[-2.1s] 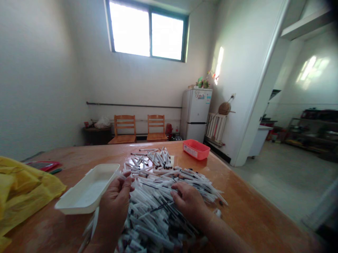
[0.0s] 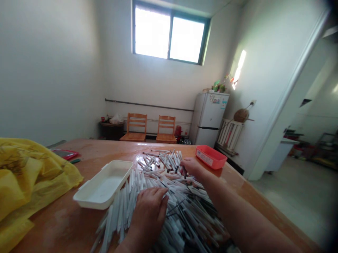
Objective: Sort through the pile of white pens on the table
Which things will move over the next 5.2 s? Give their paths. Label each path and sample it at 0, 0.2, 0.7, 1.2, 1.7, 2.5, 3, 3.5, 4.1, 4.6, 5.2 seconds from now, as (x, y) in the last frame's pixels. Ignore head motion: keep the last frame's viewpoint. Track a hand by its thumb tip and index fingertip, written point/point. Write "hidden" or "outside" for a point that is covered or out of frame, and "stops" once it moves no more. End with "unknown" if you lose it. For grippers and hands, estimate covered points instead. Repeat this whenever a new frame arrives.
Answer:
white pen: (164, 195) (165, 186) (176, 204) (177, 205) (176, 205) (176, 208) (177, 196) (181, 200) (176, 194) stops
white pen with black tip: (182, 162) (181, 176) hidden hidden hidden hidden hidden hidden hidden hidden hidden
left hand: (167, 199)/(171, 192) (165, 188)/(166, 180) (171, 193)/(173, 194) (173, 191)/(173, 205) (173, 193)/(173, 197) (174, 196)/(170, 209) (165, 188)/(165, 188) (187, 203)/(186, 200) (166, 188)/(166, 188) stops
right hand: (179, 162)/(179, 167) (185, 180)/(179, 188) (185, 209)/(180, 224) (184, 213)/(184, 228) (183, 212)/(184, 226) (185, 214)/(183, 228) (195, 202)/(195, 208) (188, 213)/(184, 211) (192, 200)/(191, 215) (191, 199)/(191, 214) (192, 197)/(191, 212)

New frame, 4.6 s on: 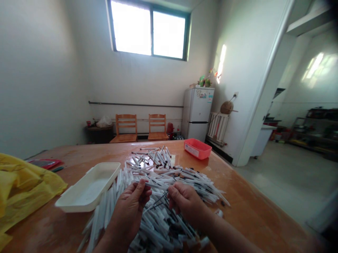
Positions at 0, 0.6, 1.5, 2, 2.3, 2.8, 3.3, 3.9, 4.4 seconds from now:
white pen: (156, 186) (156, 186) (154, 190) (154, 189) (144, 186) (122, 177) hidden hidden hidden
left hand: (146, 183)/(146, 182) (146, 183)/(145, 183) (146, 183)/(146, 185) (148, 183)/(146, 182) (141, 180)/(139, 185) (123, 175)/(122, 176) (151, 190)/(152, 177) (166, 204)/(165, 188) (156, 191)/(156, 180)
right hand: (169, 188)/(170, 201) (170, 186)/(170, 199) (169, 194)/(171, 196) (168, 196)/(169, 200) (174, 192)/(172, 188) (180, 187)/(182, 190) (185, 176)/(185, 180) (166, 162)/(169, 160) (164, 162)/(166, 162)

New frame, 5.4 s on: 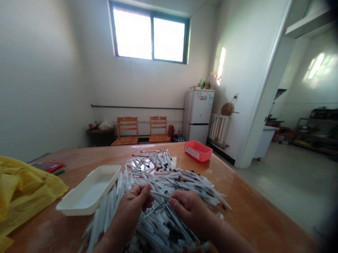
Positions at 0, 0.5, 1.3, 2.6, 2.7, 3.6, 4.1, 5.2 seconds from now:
white pen: (160, 195) (156, 195) (157, 197) (164, 195) (164, 191) (161, 193) (161, 192) (151, 190)
left hand: (151, 186)/(152, 194) (144, 183)/(149, 192) (147, 184)/(151, 186) (160, 190)/(162, 190) (155, 188)/(156, 189) (152, 188)/(153, 190) (152, 188)/(153, 190) (147, 184)/(147, 189)
right hand: (172, 202)/(172, 208) (171, 204)/(172, 213) (170, 203)/(171, 212) (170, 200)/(168, 201) (176, 189)/(172, 199) (171, 195)/(173, 204) (173, 191)/(173, 204) (174, 198)/(174, 191)

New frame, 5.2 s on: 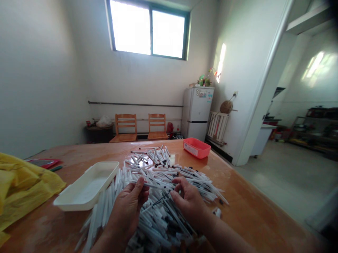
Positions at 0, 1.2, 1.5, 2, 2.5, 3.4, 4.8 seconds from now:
white pen: hidden hidden hidden hidden (135, 170) (138, 181) (135, 172)
left hand: (145, 180)/(145, 185) (139, 183)/(137, 175) (138, 181)/(136, 177) (137, 178)/(136, 176) (138, 178)/(136, 177) (141, 180)/(141, 181) (134, 176)/(135, 175)
right hand: (173, 193)/(172, 186) (169, 193)/(168, 189) (155, 203)/(155, 193) (167, 191)/(162, 182) (157, 196)/(149, 186) unknown

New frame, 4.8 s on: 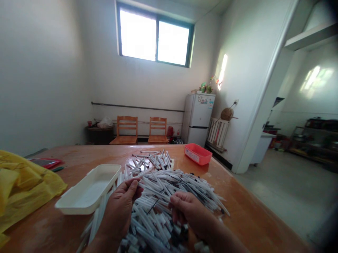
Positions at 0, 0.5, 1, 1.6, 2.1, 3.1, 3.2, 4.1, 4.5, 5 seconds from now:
white pen: (139, 177) (139, 177) (162, 199) (147, 192) (155, 181) hidden hidden hidden hidden hidden
left hand: (139, 181)/(140, 180) (138, 181)/(136, 183) (157, 190)/(162, 190) (148, 184)/(147, 189) (158, 192)/(159, 189) (161, 207)/(166, 204) (161, 207)/(166, 204) (162, 196)/(160, 196) (160, 191)/(161, 192) (159, 190)/(158, 191)
right hand: (171, 197)/(170, 210) (170, 206)/(172, 215) (169, 202)/(163, 215) (165, 213)/(169, 224) (178, 197)/(174, 198) (181, 194)/(185, 206) (181, 196)/(183, 205) (186, 185)/(187, 198) (177, 198)/(177, 203) (174, 200)/(174, 204)

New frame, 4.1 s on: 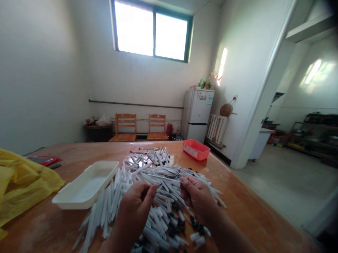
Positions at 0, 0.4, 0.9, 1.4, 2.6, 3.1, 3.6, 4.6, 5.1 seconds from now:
white pen: (158, 189) (162, 190) (160, 191) (121, 177) hidden hidden hidden hidden hidden
white pen: hidden hidden hidden hidden (149, 193) (146, 192) (142, 191) (153, 187) (128, 179)
white pen with black tip: hidden hidden hidden hidden hidden hidden (168, 150) (158, 187) hidden
left hand: (158, 189)/(156, 190) (155, 184)/(157, 186) (154, 184)/(154, 185) (131, 175)/(132, 174) (152, 195)/(158, 186) (150, 198)/(158, 190) (148, 189)/(151, 183) (146, 181)/(150, 176) (135, 176)/(132, 183)
right hand: (182, 179)/(182, 191) (171, 191)/(173, 196) (169, 193)/(170, 197) (181, 187)/(180, 188) (173, 169)/(173, 170) (168, 155)/(170, 153) (170, 154)/(172, 153) (166, 196)/(159, 211) (161, 211)/(165, 219)

